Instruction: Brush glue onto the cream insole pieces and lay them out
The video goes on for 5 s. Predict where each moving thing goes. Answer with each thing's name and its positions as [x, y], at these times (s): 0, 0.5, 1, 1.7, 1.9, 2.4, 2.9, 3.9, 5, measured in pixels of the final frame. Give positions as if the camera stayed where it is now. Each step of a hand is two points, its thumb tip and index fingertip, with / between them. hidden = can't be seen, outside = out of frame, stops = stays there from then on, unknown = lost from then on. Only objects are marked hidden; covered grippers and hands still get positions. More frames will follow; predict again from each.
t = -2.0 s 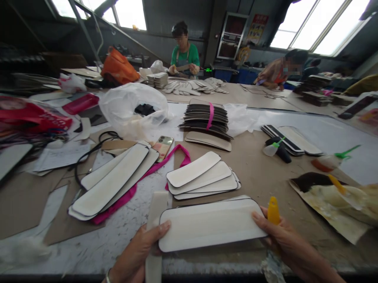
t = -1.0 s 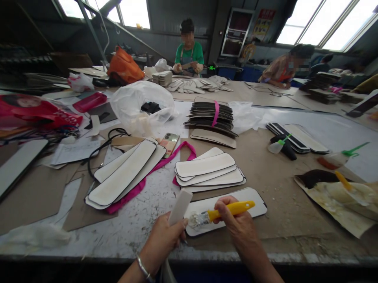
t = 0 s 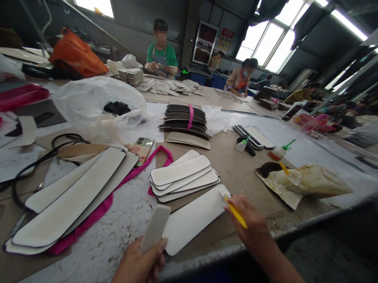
yellow-handled glue brush: [233, 210] [220, 228] [195, 250] [218, 244] [246, 216] [248, 217] [214, 247] [222, 217] [251, 215]
bundle of pale strips: [155, 230] [153, 230] [151, 231] [152, 233] [152, 232] [152, 232] [152, 233] [138, 234] [144, 236]
left hand: [169, 236]/[161, 255] [168, 232]/[161, 252] [163, 233]/[163, 260] [163, 234]/[163, 261] [164, 234]/[163, 262] [165, 234]/[163, 262] [165, 234]/[164, 260] [147, 236]/[152, 248] [163, 237]/[157, 235]
right hand: [229, 210]/[226, 204] [223, 225]/[213, 218] [193, 255]/[182, 247] [214, 237]/[207, 230] [237, 215]/[233, 210] [238, 217]/[234, 208] [212, 242]/[205, 235] [212, 215]/[203, 220] [240, 229]/[239, 229]

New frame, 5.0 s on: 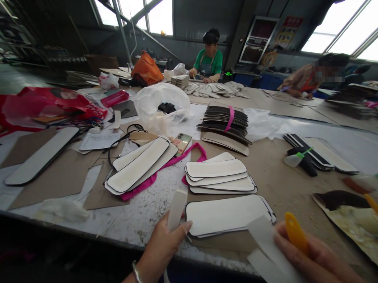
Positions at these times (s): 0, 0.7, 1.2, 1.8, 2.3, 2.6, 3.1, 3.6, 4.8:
yellow-handled glue brush: [297, 238] [206, 204] [203, 203] [265, 212] [261, 208] [262, 208] [286, 221] [307, 233] [322, 193]
bundle of pale strips: [176, 213] [179, 205] [181, 203] [183, 202] [183, 203] [183, 204] [185, 206] [172, 201] hidden
cream insole piece: [227, 215] [227, 215] [227, 215] [227, 215] [227, 215] [227, 215] [228, 216] [236, 213] [213, 171]
single pale strip: [269, 245] [236, 238] [235, 239] [220, 217] [217, 219] [219, 219] [224, 217] [235, 213] [213, 171]
left hand: [191, 220]/[185, 217] [191, 214]/[188, 218] [193, 210]/[188, 219] [194, 210]/[187, 221] [196, 213]/[186, 223] [195, 213]/[186, 223] [197, 213]/[188, 224] [184, 202]/[182, 205] unknown
right hand: [278, 247]/[277, 249] [203, 208]/[205, 212] [202, 207]/[203, 210] [267, 214]/[266, 218] [259, 210]/[263, 214] [263, 211]/[267, 214] [280, 217]/[276, 222] [276, 217]/[282, 224] [315, 173]/[298, 183]

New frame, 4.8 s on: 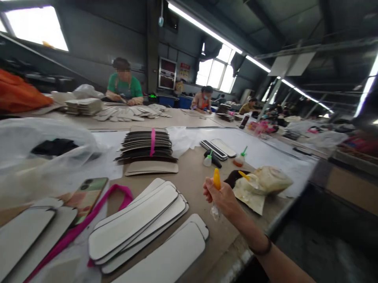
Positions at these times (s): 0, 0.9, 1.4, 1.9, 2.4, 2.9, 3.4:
yellow-handled glue brush: [217, 191] [259, 175] [245, 191] [221, 219] [165, 271] [152, 282] [190, 250]
right hand: [208, 178]/[205, 188] [252, 172]/[254, 170] unknown

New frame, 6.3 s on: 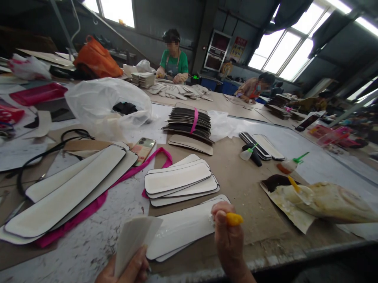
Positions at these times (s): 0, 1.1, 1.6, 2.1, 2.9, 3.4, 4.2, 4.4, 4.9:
yellow-handled glue brush: [230, 219] hidden hidden [220, 224] [164, 220] [207, 220] [221, 209] [221, 208] [241, 211]
bundle of pale strips: hidden hidden hidden [114, 244] [133, 229] [140, 226] [143, 228] [144, 227] [137, 231]
single pale strip: hidden hidden hidden [207, 240] [164, 236] [189, 231] [186, 227] stops

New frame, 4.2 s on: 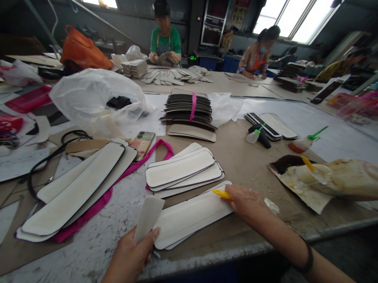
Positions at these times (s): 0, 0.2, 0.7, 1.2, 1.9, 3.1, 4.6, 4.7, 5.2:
yellow-handled glue brush: [227, 196] [228, 195] [249, 197] [246, 205] [247, 212] [225, 216] [225, 240] [223, 238] [190, 246]
bundle of pale strips: [148, 220] [149, 219] [142, 224] [119, 240] [111, 235] [148, 225] [127, 234] [125, 235] [142, 239]
cream insole piece: [192, 216] [192, 216] [194, 219] [190, 224] [191, 217] [173, 159] stops
single pale strip: [192, 216] [193, 216] [194, 216] [197, 216] [195, 213] [173, 159] stops
left hand: [161, 225]/[152, 242] [161, 226]/[153, 241] [157, 228]/[148, 244] [139, 243]/[136, 253] [134, 229]/[134, 236] [160, 236]/[157, 254] [141, 234]/[141, 249] [136, 239]/[143, 254] [162, 254]/[170, 258]
right hand: [226, 196]/[229, 197] [228, 194]/[231, 197] [242, 196]/[243, 204] [227, 203]/[239, 219] [232, 195]/[239, 218] [212, 212]/[215, 214] [213, 228]/[208, 236] [207, 229]/[202, 240] [167, 238]/[176, 240]

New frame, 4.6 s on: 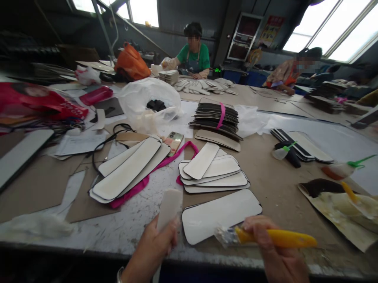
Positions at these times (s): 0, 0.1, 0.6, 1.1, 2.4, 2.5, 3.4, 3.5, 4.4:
yellow-handled glue brush: [265, 237] [264, 233] [235, 231] [278, 233] [199, 209] [199, 210] [251, 201] [251, 201] [269, 205]
bundle of pale strips: [169, 214] [171, 213] [192, 217] [196, 247] [175, 209] stops
cream insole piece: [221, 215] [221, 215] [221, 215] [221, 215] [221, 215] [221, 215] [221, 215] [221, 215] [230, 213]
single pale strip: hidden hidden [217, 211] [240, 237] [226, 227] [226, 228] [218, 215] [218, 215] [221, 214]
left hand: [182, 217]/[178, 230] [182, 218]/[183, 234] [213, 231]/[212, 240] [210, 260]/[205, 273] [186, 219]/[182, 222] [186, 218]/[182, 221] [191, 216]/[184, 221] [192, 216]/[184, 221] [191, 217]/[182, 223]
right hand: [253, 224]/[245, 231] [250, 222]/[240, 233] [218, 219]/[219, 226] [265, 216]/[262, 219] [201, 213]/[203, 215] [201, 213]/[203, 215] [255, 203]/[253, 206] [255, 203]/[253, 206] [267, 204]/[268, 212]

